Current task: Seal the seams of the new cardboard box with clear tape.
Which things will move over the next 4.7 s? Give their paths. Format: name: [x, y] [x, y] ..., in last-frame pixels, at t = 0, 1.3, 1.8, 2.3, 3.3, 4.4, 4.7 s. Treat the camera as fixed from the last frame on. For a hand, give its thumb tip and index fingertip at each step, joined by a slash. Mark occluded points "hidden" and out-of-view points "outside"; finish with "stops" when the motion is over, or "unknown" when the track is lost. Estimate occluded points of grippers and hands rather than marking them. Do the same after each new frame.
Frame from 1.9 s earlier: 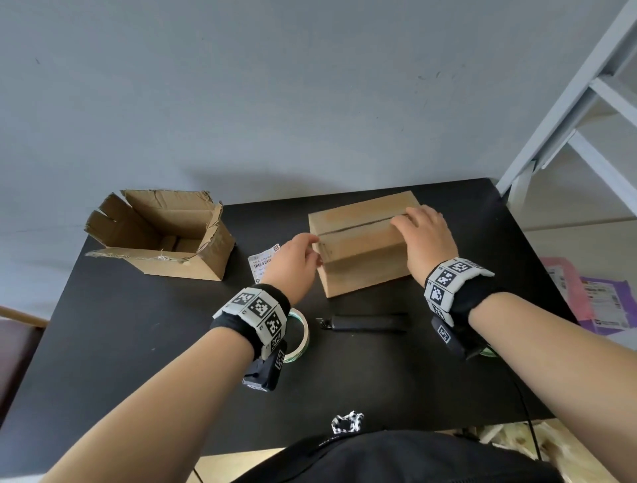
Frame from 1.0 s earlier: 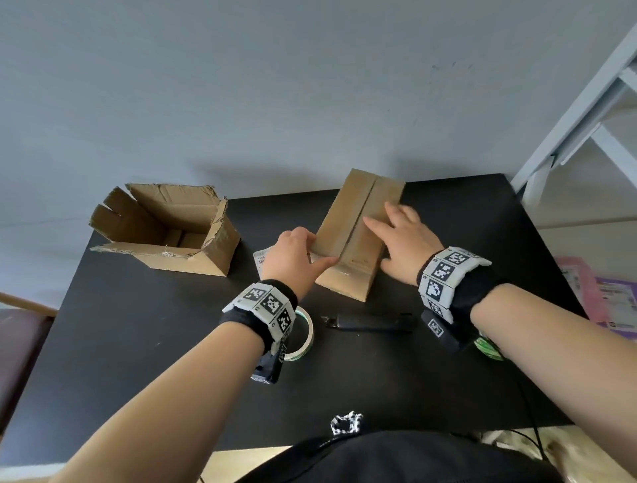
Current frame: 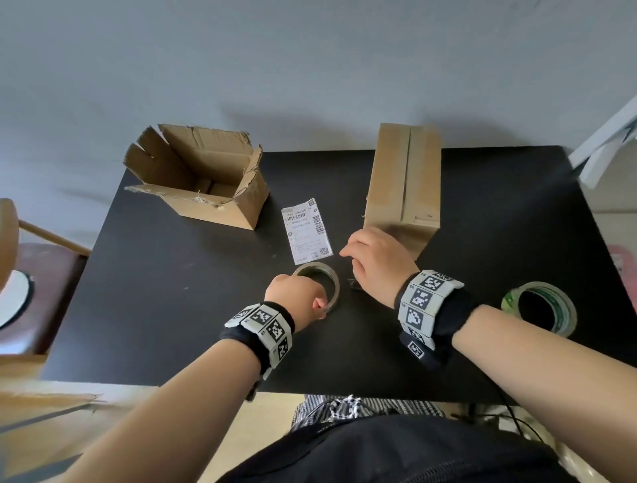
clear tape roll with green-white core: [316, 286] [327, 242] [336, 217] [344, 204] [353, 194] [350, 188] [350, 187]
left hand: [324, 307]/[324, 305] [344, 234]/[325, 247] [328, 200]/[328, 200] [331, 180]/[343, 193] [327, 158]/[351, 190] [354, 161]/[346, 176] [330, 151]/[360, 188]
right hand: [358, 263]/[345, 258] [338, 224]/[329, 202] [349, 210]/[349, 211] [370, 209]/[361, 207] [373, 199]/[368, 202] [375, 191]/[364, 192] [373, 189]/[363, 189]

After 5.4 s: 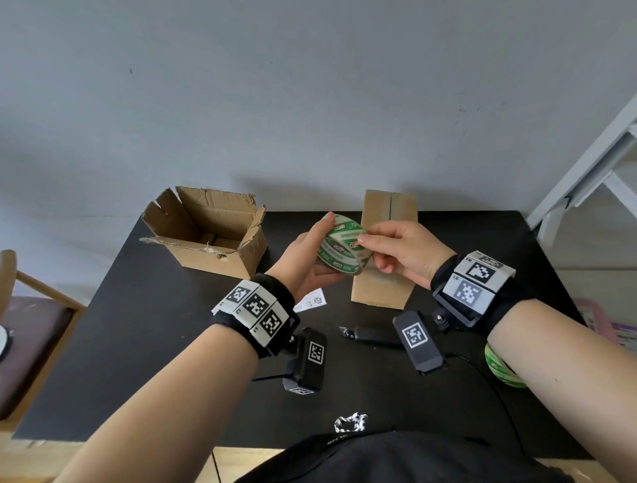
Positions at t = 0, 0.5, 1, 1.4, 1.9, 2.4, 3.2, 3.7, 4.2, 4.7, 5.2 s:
clear tape roll with green-white core: [343, 244] [349, 257] [345, 244] [347, 243] [346, 244] [343, 241] [346, 246] [360, 254] [358, 252] [353, 238] [343, 239]
left hand: [333, 217]/[351, 237] [339, 215]/[340, 234] [332, 220]/[343, 232] [339, 225]/[339, 227] [337, 227]/[338, 229] [329, 221]/[339, 229] [337, 228]/[345, 232] [346, 247]/[359, 240] [345, 247]/[352, 242] [336, 233]/[341, 234] [335, 219]/[346, 231]
right hand: [358, 240]/[351, 239] [356, 238]/[357, 250] [360, 240]/[356, 246] [352, 231]/[353, 242] [357, 234]/[359, 245] [362, 231]/[358, 241] [367, 240]/[353, 232] [361, 231]/[369, 241] [350, 249]/[363, 242] [365, 229]/[356, 234] [377, 240]/[357, 229]

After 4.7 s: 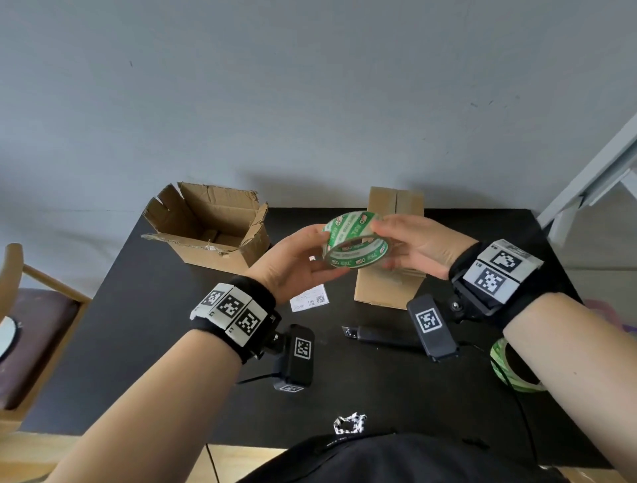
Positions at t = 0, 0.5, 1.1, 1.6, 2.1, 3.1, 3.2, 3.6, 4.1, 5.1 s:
left hand: [338, 234]/[344, 233] [338, 220]/[349, 231] [349, 232]/[341, 228] [331, 230]/[342, 237] [341, 220]/[357, 239] [371, 257]/[342, 216] [367, 263]/[340, 214] [367, 280]/[348, 209] [371, 283]/[352, 211] [366, 275]/[350, 203]
right hand: [369, 231]/[359, 235] [380, 243]/[360, 230] [366, 234]/[365, 235] [374, 238]/[363, 237] [362, 236]/[363, 242] [355, 231]/[347, 238] [356, 231]/[343, 237] [359, 227]/[351, 236] [368, 236]/[344, 233] [359, 235]/[340, 226]

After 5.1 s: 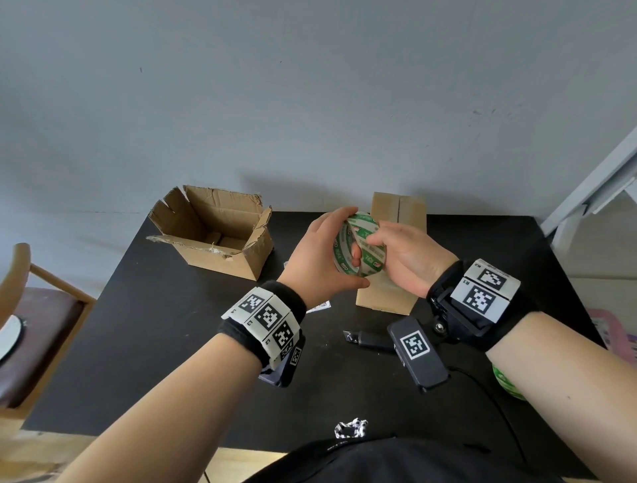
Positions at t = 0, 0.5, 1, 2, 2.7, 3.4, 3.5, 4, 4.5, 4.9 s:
left hand: [368, 280]/[353, 208] [370, 278]/[356, 208] [370, 279]/[357, 209] [372, 284]/[355, 214] [365, 283]/[358, 216] [374, 276]/[353, 219] [372, 276]/[352, 219] [367, 272]/[359, 229] [364, 273]/[347, 224] [365, 285]/[342, 232]
right hand: [361, 240]/[343, 231] [359, 244]/[343, 233] [357, 244]/[344, 234] [370, 231]/[346, 230] [368, 232]/[347, 234] [368, 234]/[343, 232] [371, 230]/[342, 230] [366, 242]/[341, 235] [368, 251]/[343, 243] [358, 255]/[349, 216]

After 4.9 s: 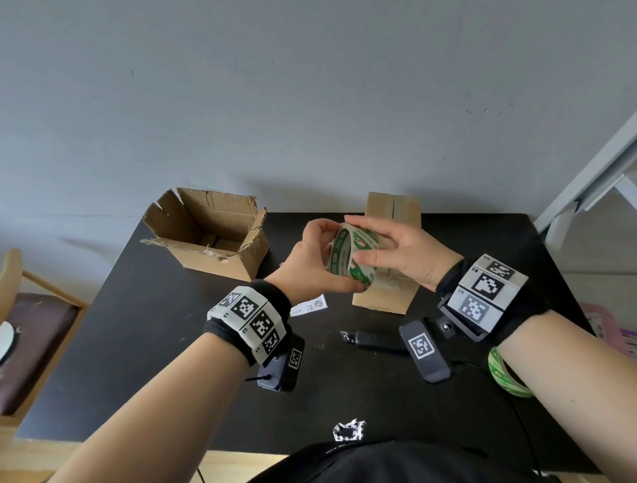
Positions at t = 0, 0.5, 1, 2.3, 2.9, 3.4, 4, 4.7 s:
clear tape roll with green-white core: [352, 256] [349, 254] [343, 259] [339, 269] [339, 273] [336, 274] [341, 273] [370, 246]
left hand: [360, 285]/[337, 233] [357, 262]/[337, 231] [358, 267]/[345, 244] [350, 273]/[342, 255] [350, 273]/[344, 261] [351, 275]/[342, 260] [349, 277]/[350, 263] [347, 238]/[352, 236]
right hand: [353, 255]/[343, 216] [355, 236]/[352, 218] [363, 244]/[354, 222] [364, 258]/[354, 242] [371, 251]/[355, 243] [363, 262]/[351, 248] [358, 274]/[342, 240] [351, 253]/[375, 235]

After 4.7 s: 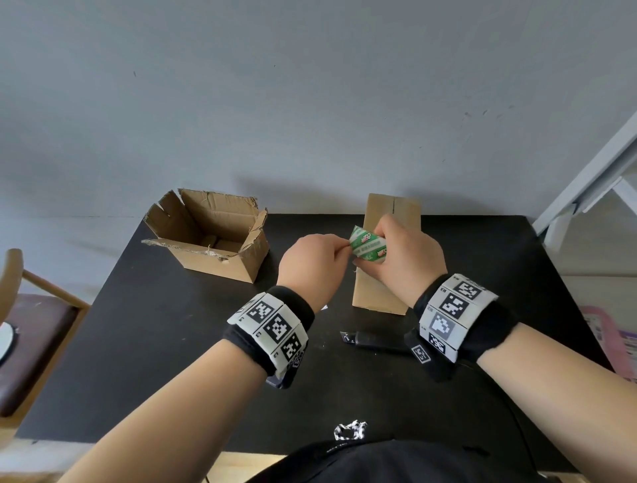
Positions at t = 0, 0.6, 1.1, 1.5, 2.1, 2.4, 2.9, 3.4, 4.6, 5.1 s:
clear tape roll with green-white core: [370, 247] [366, 246] [367, 248] [365, 251] [363, 251] [358, 260] [345, 267] [331, 277] [431, 298] [448, 273]
left hand: [347, 238]/[353, 237] [347, 244]/[341, 252] [352, 243]/[347, 255] [343, 239]/[338, 247] [334, 225]/[328, 228] [330, 232]/[317, 229] [307, 222]/[293, 216] [305, 230]/[287, 217] [334, 255]/[331, 242] [353, 262]/[344, 254]
right hand: [352, 253]/[375, 236] [348, 256]/[369, 236] [348, 257]/[365, 237] [348, 262]/[351, 237] [348, 266]/[351, 245] [339, 270]/[346, 255] [319, 270]/[332, 256] [305, 285]/[318, 274] [396, 283]/[423, 296] [417, 273]/[452, 273]

